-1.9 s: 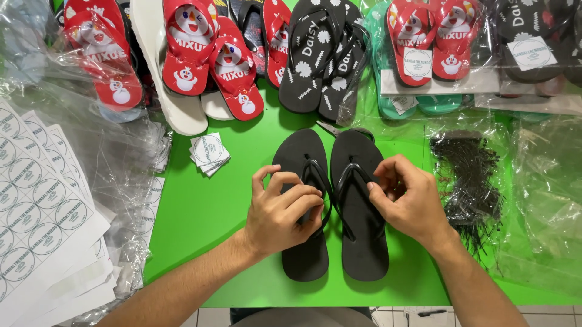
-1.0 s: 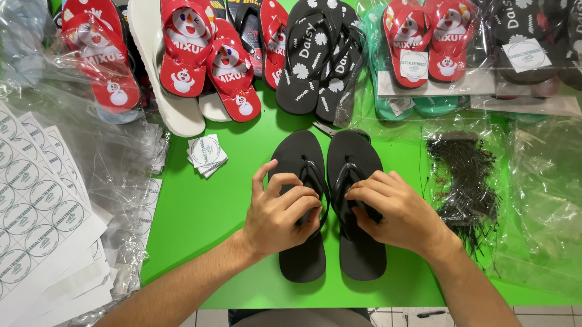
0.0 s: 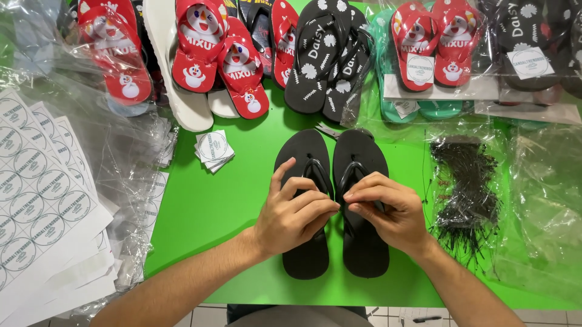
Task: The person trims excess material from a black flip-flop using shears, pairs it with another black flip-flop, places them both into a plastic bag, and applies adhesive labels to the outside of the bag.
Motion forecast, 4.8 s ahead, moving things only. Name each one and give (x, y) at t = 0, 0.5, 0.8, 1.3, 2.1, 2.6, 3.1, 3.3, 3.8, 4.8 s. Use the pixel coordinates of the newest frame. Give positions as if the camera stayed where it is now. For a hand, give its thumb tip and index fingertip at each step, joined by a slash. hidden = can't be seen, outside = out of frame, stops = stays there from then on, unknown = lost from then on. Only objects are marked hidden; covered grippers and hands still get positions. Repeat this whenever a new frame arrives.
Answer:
right hand: (348, 203)/(347, 201) (343, 207)/(344, 203) (338, 214)/(342, 210) (337, 208)/(338, 207) stops

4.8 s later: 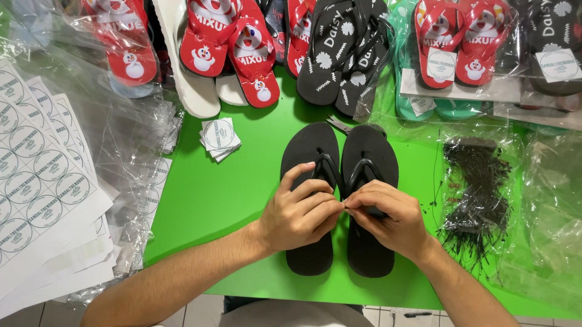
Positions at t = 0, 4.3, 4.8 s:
clear plastic bag: hidden (449, 53) (383, 85)
left hand: (340, 206)/(340, 207) (267, 160)/(285, 148) (251, 145)/(268, 117)
right hand: (347, 204)/(349, 207) outside (486, 84)/(488, 72)

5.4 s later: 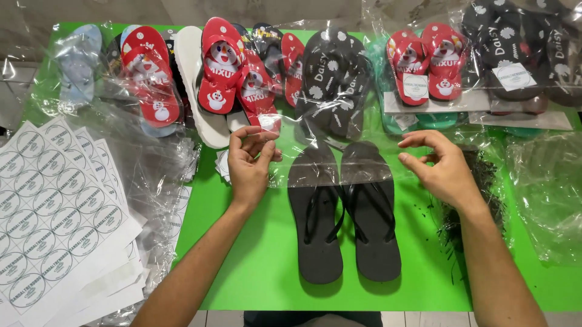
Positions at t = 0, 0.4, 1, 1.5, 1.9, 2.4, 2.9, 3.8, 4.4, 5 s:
black flip-flop: (316, 213) (316, 213) (316, 213) (316, 213) (316, 213) (316, 213) (316, 213) (316, 213) (316, 213) (326, 220)
clear plastic bag: (332, 114) (328, 107) (340, 121) (327, 130) (330, 128) (342, 123) (347, 127) (354, 125) (351, 124) (350, 121)
left hand: (271, 141)/(258, 128) (282, 145)/(277, 126) (299, 160)/(301, 138) (299, 170)/(307, 143) (285, 163)/(297, 134) (278, 147)/(271, 124) (305, 172)/(305, 171) (296, 175)/(318, 149) (296, 173)/(324, 154) (302, 169)/(318, 149)
right hand: (401, 158)/(402, 143) (381, 172)/(386, 164) (380, 174)/(380, 161) (358, 177)/(355, 176) (369, 184)/(361, 186) (346, 203)/(336, 194) (349, 199)/(340, 194) (348, 200)/(340, 195) (344, 208)/(356, 207) (347, 209)/(364, 212)

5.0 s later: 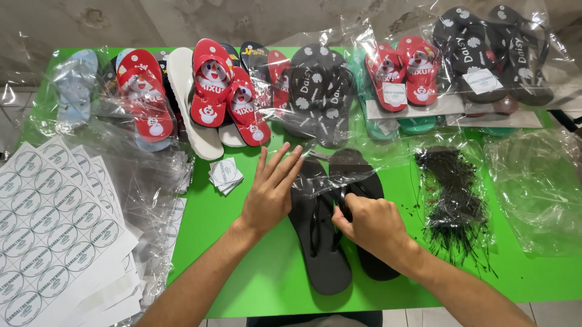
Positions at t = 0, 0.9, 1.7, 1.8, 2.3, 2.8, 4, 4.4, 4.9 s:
black flip-flop: (318, 225) (341, 264) (350, 265) (351, 264) (355, 254) (341, 237) (338, 225) (346, 230) (348, 217)
black flip-flop: (366, 214) (393, 254) (375, 243) (374, 241) (381, 236) (373, 213) (375, 222) (382, 228) (386, 217)
clear plastic bag: (332, 129) (337, 131) (341, 142) (343, 141) (340, 139) (338, 137) (345, 137) stops
left hand: (290, 176)/(304, 157) (280, 185)/(309, 160) (322, 210)/(323, 171) (316, 209)/(323, 171) (297, 204)/(319, 169) (315, 203)/(313, 164) (312, 242)/(341, 192) (325, 233)/(338, 193) (326, 221)/(324, 219)
right hand: (336, 213)/(353, 215) (364, 246)/(390, 251) (373, 244)/(370, 220) (374, 240)/(370, 216) (378, 232)/(382, 194) (372, 238)/(355, 199) (360, 200)/(352, 171) (366, 198)/(359, 168) (375, 198)/(363, 174)

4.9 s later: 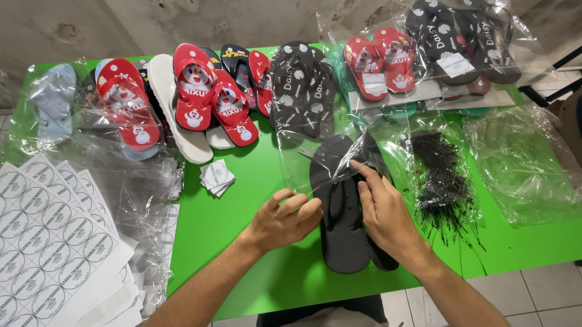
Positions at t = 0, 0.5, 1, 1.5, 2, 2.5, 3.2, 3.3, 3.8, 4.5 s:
black flip-flop: (339, 205) (333, 192) (318, 175) (316, 178) (312, 173) (302, 158) (293, 133) (294, 131) (293, 125) (295, 127)
black flip-flop: (376, 202) (368, 190) (352, 170) (349, 170) (343, 163) (343, 147) (336, 128) (338, 127) (331, 121) (332, 124)
clear plastic bag: (333, 127) (330, 123) (325, 116) (321, 117) (317, 117) (313, 114) (310, 121) (309, 123) (312, 126) (311, 136)
left hand: (318, 212)/(317, 210) (314, 209)/(303, 215) (302, 199)/(296, 194) (296, 191)/(294, 181) (296, 186)/(304, 163) (297, 198)/(315, 173) (306, 212)/(331, 196) (302, 211)/(330, 193) (322, 211)/(335, 200) (309, 225)/(326, 220)
right hand: (363, 184)/(349, 162) (360, 173)/(345, 161) (343, 155)/(328, 155) (332, 167)/(323, 160) (325, 161)/(315, 161) (318, 155)/(313, 142) (315, 142)/(310, 132) (311, 140)/(312, 130) (303, 132)/(305, 125) (303, 141)/(303, 113)

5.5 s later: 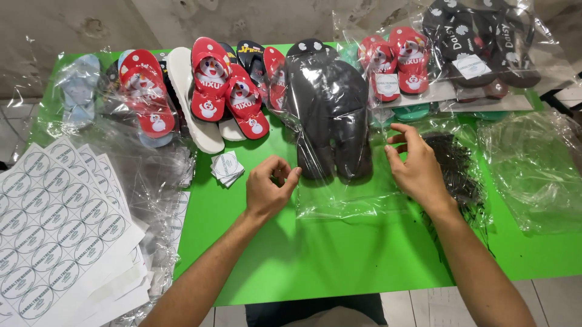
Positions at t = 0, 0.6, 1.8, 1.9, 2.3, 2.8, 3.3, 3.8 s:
black flip-flop: (312, 120) (316, 152) (318, 161) (317, 161) (320, 159) (319, 162) (316, 157) (313, 153)
black flip-flop: (349, 122) (357, 151) (357, 166) (357, 166) (359, 163) (358, 164) (357, 157) (352, 154)
clear plastic bag: (336, 136) (340, 168) (338, 176) (336, 175) (337, 176) (337, 176) (335, 170) (331, 162)
left hand: (300, 168)/(288, 175) (277, 186)/(271, 191) (289, 156)/(288, 163) (281, 153)/(281, 161) (272, 147)/(273, 156) (269, 152)/(268, 164) (267, 147)/(269, 153) (268, 163)/(261, 146)
right hand: (391, 146)/(396, 125) (403, 172)/(393, 149) (393, 148)/(398, 137) (397, 146)/(402, 136) (398, 143)/(407, 132) (399, 144)/(405, 131) (403, 136)/(407, 130) (392, 151)/(394, 145)

